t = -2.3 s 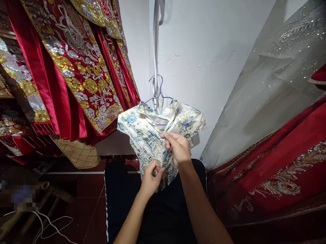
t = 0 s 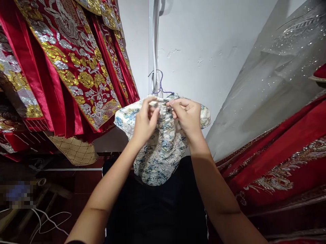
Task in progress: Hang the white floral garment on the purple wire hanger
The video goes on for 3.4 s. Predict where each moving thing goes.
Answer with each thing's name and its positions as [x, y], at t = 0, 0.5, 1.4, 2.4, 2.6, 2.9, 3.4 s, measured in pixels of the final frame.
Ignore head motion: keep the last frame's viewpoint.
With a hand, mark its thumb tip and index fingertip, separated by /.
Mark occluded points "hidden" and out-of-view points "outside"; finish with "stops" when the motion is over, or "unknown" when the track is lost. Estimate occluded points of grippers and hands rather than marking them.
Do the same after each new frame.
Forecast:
white floral garment: [160, 138] [153, 135] [159, 170] [151, 153] [152, 153] [158, 148] [155, 148]
purple wire hanger: [161, 97] [161, 97] [161, 97] [161, 97] [161, 97] [161, 97] [170, 104]
left hand: [162, 112]/[162, 106] [112, 94]/[115, 98] [176, 150]/[178, 153] [138, 146]/[134, 150] [131, 149]/[130, 151] [120, 130]/[125, 128] [125, 111]/[120, 115]
right hand: [171, 101]/[169, 107] [163, 134]/[162, 138] [172, 139]/[163, 150] [170, 118]/[167, 110] [170, 121]/[166, 121] [183, 124]/[180, 126] [178, 125]/[176, 127]

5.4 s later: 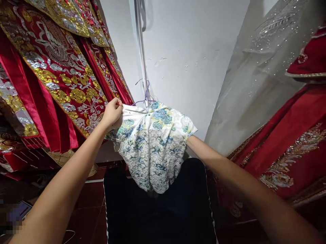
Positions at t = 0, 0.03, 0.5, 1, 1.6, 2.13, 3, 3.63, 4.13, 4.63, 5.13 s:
white floral garment: [153, 142] [153, 143] [160, 139] [158, 163] [143, 156] [147, 138] [156, 142] stops
purple wire hanger: [148, 106] [148, 106] [156, 98] [133, 124] [124, 131] [131, 101] [141, 112] stops
left hand: [122, 108]/[124, 107] [122, 108]/[124, 107] [132, 103]/[132, 99] [141, 114]/[145, 116] [118, 114]/[114, 111] [148, 147]/[148, 140] [157, 157]/[152, 155] [150, 157]/[149, 157] [150, 162]/[150, 162] [153, 162]/[155, 162] [154, 163]/[155, 162]

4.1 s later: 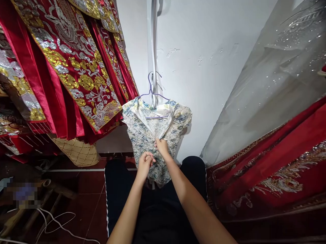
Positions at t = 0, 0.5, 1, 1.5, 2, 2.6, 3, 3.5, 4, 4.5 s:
white floral garment: [157, 137] [160, 139] [159, 137] [158, 136] [157, 137] [156, 139] [165, 156] [156, 162] [148, 153] [152, 148]
left hand: [153, 157]/[153, 157] [156, 157]/[158, 157] [157, 158]/[158, 157] [167, 164]/[166, 168] [155, 107]/[156, 105] [127, 136]/[129, 138] [156, 135]/[159, 133] [156, 155]/[159, 148] [128, 147]/[126, 150] [128, 125]/[125, 128]
right hand: [156, 139]/[154, 144] [156, 151]/[156, 159] [157, 152]/[157, 156] [160, 107]/[160, 110] [157, 107]/[157, 110] [163, 137]/[164, 141] [177, 139]/[175, 141] [158, 137]/[155, 135] [158, 122]/[157, 116] [165, 121]/[167, 125]

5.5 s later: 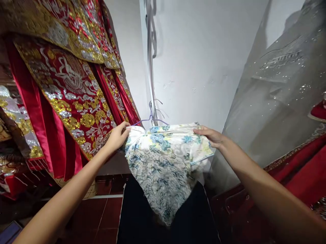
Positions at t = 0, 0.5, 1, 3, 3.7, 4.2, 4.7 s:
white floral garment: [164, 163] [162, 165] [160, 184] [180, 52] [156, 49] [145, 56] [147, 43]
purple wire hanger: [152, 124] [148, 121] [118, 129] [185, 44] [158, 30] [154, 11] [156, 8]
left hand: [130, 129]/[131, 127] [130, 129]/[134, 128] [114, 135]/[116, 136] unknown

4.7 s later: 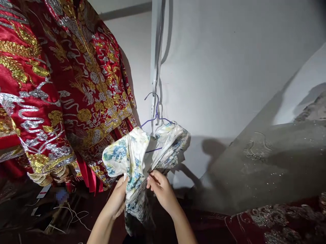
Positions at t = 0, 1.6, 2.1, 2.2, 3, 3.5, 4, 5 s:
white floral garment: [143, 163] [149, 156] [142, 163] [139, 160] [151, 155] [149, 155] [142, 150] [151, 195]
right hand: [149, 176]/[149, 183] [144, 187]/[144, 198] [132, 186]/[132, 195] [132, 185]/[131, 194] [149, 178]/[147, 186] [152, 147]/[149, 153] [153, 144]/[152, 152] unknown

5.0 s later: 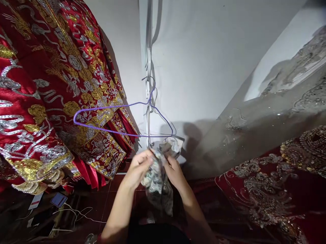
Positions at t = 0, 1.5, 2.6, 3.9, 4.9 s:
white floral garment: [160, 173] [149, 154] [144, 153] [149, 149] [125, 176]
purple wire hanger: [135, 119] [135, 119] [157, 118] [149, 113] [126, 154]
left hand: [153, 157]/[154, 161] [117, 147]/[114, 154] [122, 119]/[125, 122] [128, 113]/[126, 116] [121, 149]/[123, 157]

